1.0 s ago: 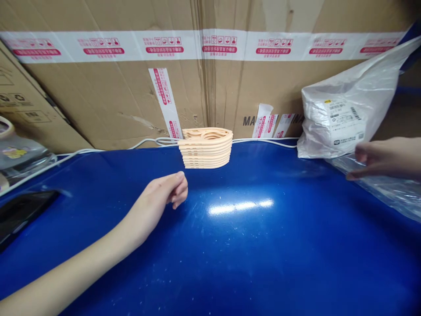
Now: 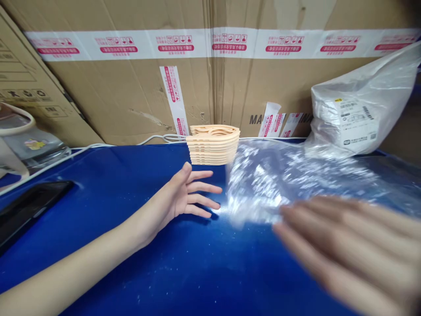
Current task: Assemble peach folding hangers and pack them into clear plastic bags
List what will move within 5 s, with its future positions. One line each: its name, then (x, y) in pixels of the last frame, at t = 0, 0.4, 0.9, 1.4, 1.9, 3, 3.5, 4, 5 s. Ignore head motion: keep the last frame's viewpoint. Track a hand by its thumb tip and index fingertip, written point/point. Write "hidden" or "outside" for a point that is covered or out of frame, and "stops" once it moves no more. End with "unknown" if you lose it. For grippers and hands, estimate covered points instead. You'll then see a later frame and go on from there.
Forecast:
clear plastic bag: (293, 184) (236, 224) (237, 223) (242, 204) (243, 201) (234, 191) (238, 195) (247, 213) (243, 224)
left hand: (203, 165)/(213, 175) (207, 188)/(207, 177) (197, 187)/(197, 174) (213, 210)/(205, 203) (215, 217)/(202, 209) (208, 211)/(205, 204) (209, 210)/(203, 207) (219, 218)/(204, 206) (221, 276)/(217, 191)
right hand: (312, 260)/(275, 236) (269, 232)/(252, 217) (266, 243)/(243, 198) (258, 218)/(258, 176) (265, 208)/(255, 182) (270, 227)/(249, 172) (277, 239)/(247, 181) (263, 206)/(255, 169) (277, 262)/(243, 205)

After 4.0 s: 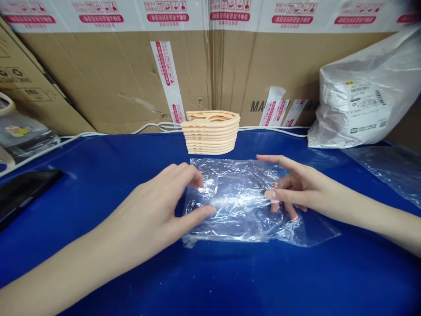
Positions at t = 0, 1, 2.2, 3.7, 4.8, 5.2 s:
clear plastic bag: (247, 202) (242, 213) (244, 211) (244, 209) (249, 212) (249, 212)
peach folding hanger: hidden (212, 115) (212, 115) hidden (271, 181) (254, 183)
left hand: (215, 207)/(199, 194) (216, 269)/(214, 179) (187, 272)/(204, 178) (187, 266)/(208, 178) (190, 263)/(210, 180) (194, 268)/(211, 179)
right hand: (264, 194)/(256, 156) (278, 253)/(242, 194) (250, 159)/(243, 150) unknown

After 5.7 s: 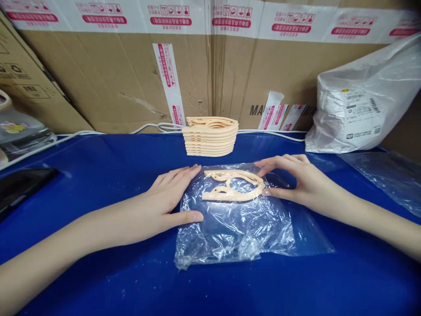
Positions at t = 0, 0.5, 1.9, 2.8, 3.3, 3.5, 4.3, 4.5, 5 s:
peach folding hanger: (234, 185) (223, 181) (217, 185) stops
peach folding hanger: (212, 122) (212, 122) (212, 122) (212, 122) (212, 122) (212, 122) (210, 123) (210, 121) (280, 115)
left hand: (198, 214)/(197, 166) (201, 216)/(209, 174) (201, 200)/(200, 170) (199, 197)/(203, 177) stops
right hand: (260, 190)/(258, 174) (258, 189)/(253, 173) (265, 187)/(253, 172) (207, 112)/(205, 77) (206, 121)/(200, 99) (208, 127)/(198, 106) (203, 138)/(194, 118) (204, 136)/(194, 111) (268, 129)/(248, 69)

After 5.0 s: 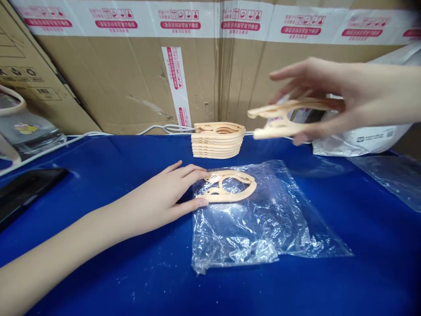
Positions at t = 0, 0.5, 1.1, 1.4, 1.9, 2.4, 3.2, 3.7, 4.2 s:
peach folding hanger: (293, 118) (300, 155) (308, 195) (304, 183) (280, 207) (263, 214) (237, 223) (234, 223) (231, 222)
left hand: (209, 201)/(214, 181) (212, 201)/(217, 180) (214, 201)/(219, 179) (215, 200)/(218, 180) (223, 224)/(234, 192) (230, 254)/(231, 190) unknown

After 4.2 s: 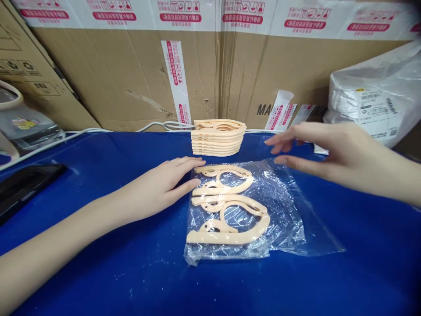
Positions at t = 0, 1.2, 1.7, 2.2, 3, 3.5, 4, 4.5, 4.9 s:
clear plastic bag: (251, 212) (252, 209) (252, 210) (256, 215) (261, 221) stops
peach folding hanger: (224, 180) (224, 179) (223, 179) (225, 180) (225, 186) (226, 190) stops
peach folding hanger: (220, 125) (220, 124) (286, 138) (290, 183) (273, 186) (238, 187) (232, 184) stops
left hand: (203, 180)/(205, 164) (209, 192)/(213, 171) (210, 192)/(214, 171) (212, 191)/(216, 172) (194, 175)/(211, 175) (199, 173)/(209, 171) (200, 171)/(210, 170) (198, 169)/(200, 173) (198, 172)/(202, 172)
right hand: (278, 160)/(269, 152) (213, 138)/(202, 108) (287, 151)/(266, 127) (287, 203)/(278, 180) (283, 203)/(274, 166) (263, 201)/(249, 164) (254, 195)/(249, 170) (254, 194)/(247, 169) (257, 191)/(250, 168)

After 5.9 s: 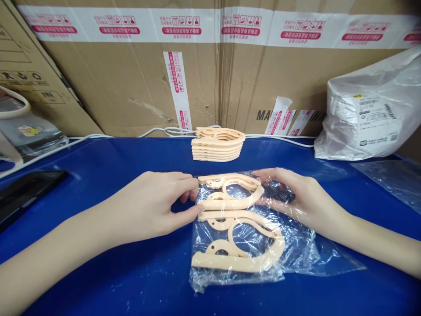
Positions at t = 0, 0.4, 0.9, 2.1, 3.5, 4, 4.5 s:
peach folding hanger: (220, 133) (220, 133) (220, 133) (219, 134) hidden hidden (312, 229)
left hand: (200, 204)/(186, 205) (192, 183)/(176, 194) (202, 179)/(200, 182) (201, 175)/(200, 177) (229, 282)/(238, 202) stops
right hand: (258, 201)/(252, 176) (273, 190)/(261, 163) (253, 124)/(243, 109) (211, 148)/(205, 131) unknown

